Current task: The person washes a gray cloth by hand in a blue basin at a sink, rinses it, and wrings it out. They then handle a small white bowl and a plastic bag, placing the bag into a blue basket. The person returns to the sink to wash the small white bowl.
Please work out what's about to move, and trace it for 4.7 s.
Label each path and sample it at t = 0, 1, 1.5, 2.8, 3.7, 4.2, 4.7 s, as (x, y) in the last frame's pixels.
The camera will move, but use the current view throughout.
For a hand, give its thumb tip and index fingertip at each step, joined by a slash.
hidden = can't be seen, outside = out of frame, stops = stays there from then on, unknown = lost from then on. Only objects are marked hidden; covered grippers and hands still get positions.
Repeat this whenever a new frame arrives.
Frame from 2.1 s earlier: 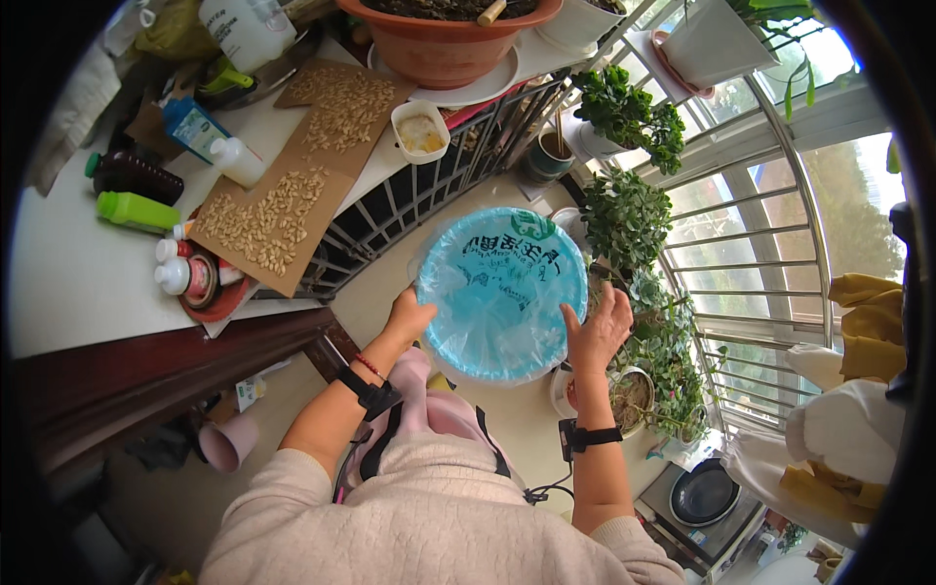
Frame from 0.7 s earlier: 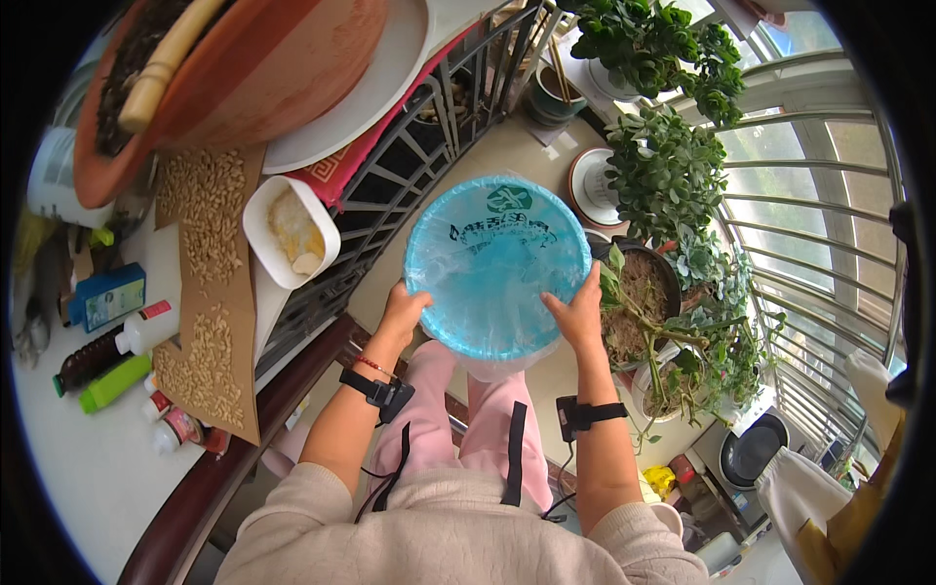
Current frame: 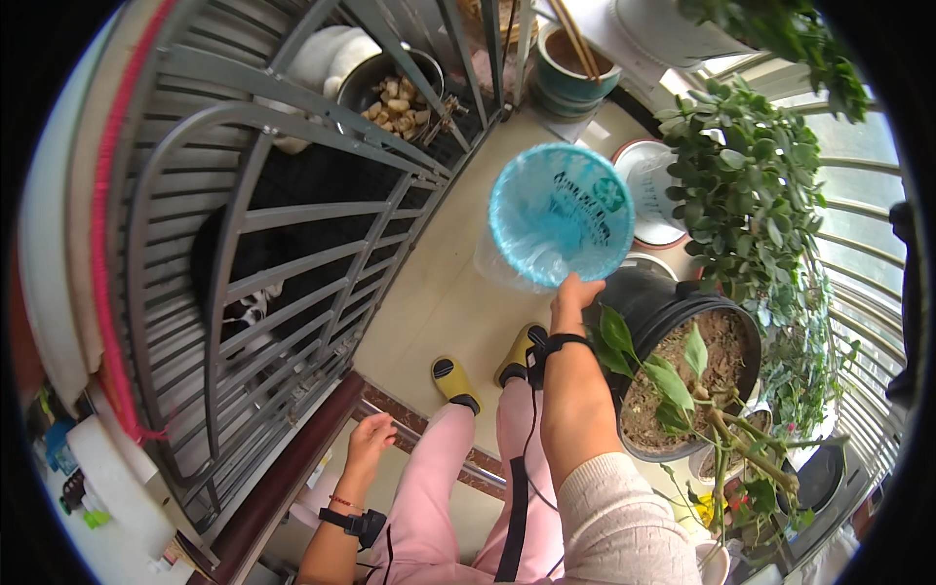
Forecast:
blue basket lined with a plastic bag: (560, 215) (569, 192) (569, 192) (569, 192) (576, 204) (572, 200) (637, 299)
small white bowl: (122, 485) (122, 485) (122, 485) (576, 217) (567, 208) (596, 217) (597, 482)
left hand: (388, 425)/(388, 415) (400, 424)/(402, 414) (401, 543)/(407, 520) (412, 467)/(415, 455) (538, 244)/(535, 244) (544, 244)/(540, 247) (517, 500)/(599, 379)
right hand: (571, 274)/(593, 272) (478, 277)/(488, 254) (395, 407)/(404, 356) (571, 204)/(611, 204) (562, 234)/(579, 204) (584, 225)/(610, 210) (555, 516)/(653, 445)

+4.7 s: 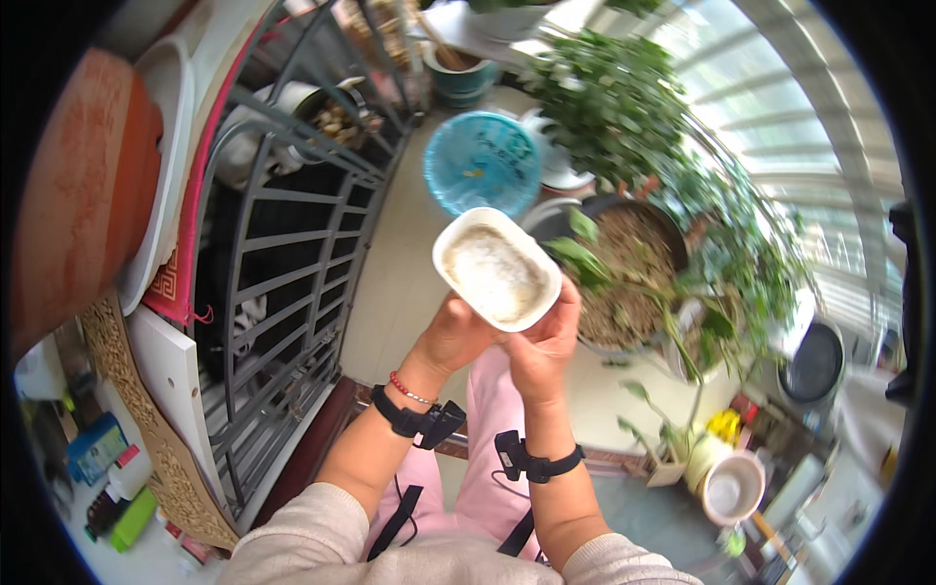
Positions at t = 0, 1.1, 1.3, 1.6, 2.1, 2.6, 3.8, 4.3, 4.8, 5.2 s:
small white bowl: (496, 269) (780, 521) (817, 498) (828, 503) (834, 496) (837, 493) (794, 467) stops
steel wool scourer: hidden hidden hidden hidden (827, 482) (827, 482) (812, 487) (795, 482) (808, 516) (796, 485)
left hand: (450, 304)/(499, 240) (780, 544)/(791, 509) (819, 510)/(818, 487) (816, 507)/(835, 492) (827, 498)/(840, 485) (838, 484)/(831, 490) (798, 470)/(793, 464) stops
right hand: (492, 327)/(551, 264) (745, 542)/(747, 538) (757, 540)/(760, 535) (762, 542)/(763, 539) (787, 520)/(787, 519) (803, 516)/(801, 516) (806, 483)/(804, 483) (791, 475)/(787, 476) (801, 513)/(799, 511) (791, 478)/(789, 479)

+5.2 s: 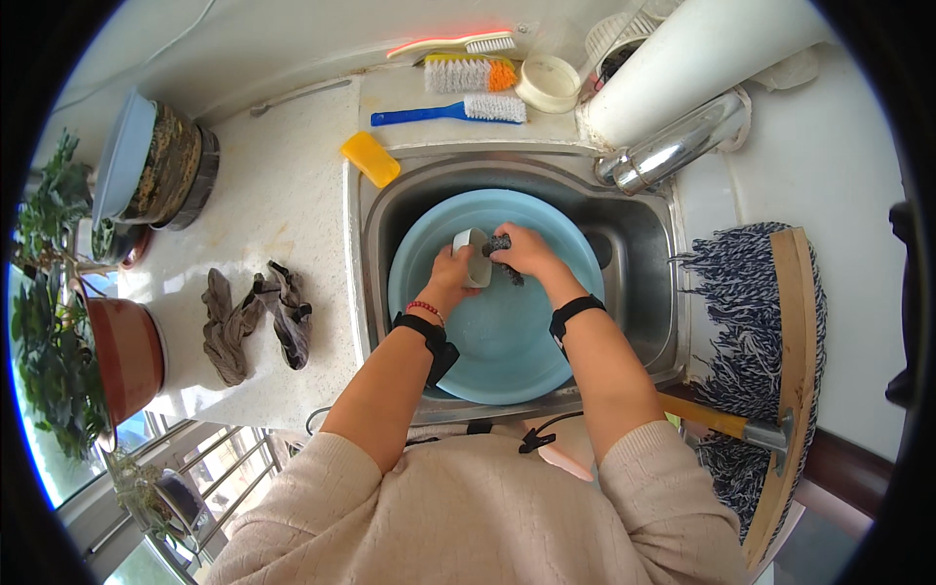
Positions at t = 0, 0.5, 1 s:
steel wool scourer: (505, 254) (478, 243) (469, 261)
right hand: (495, 257)/(500, 234) (476, 246)/(483, 234) (472, 267)/(468, 260)

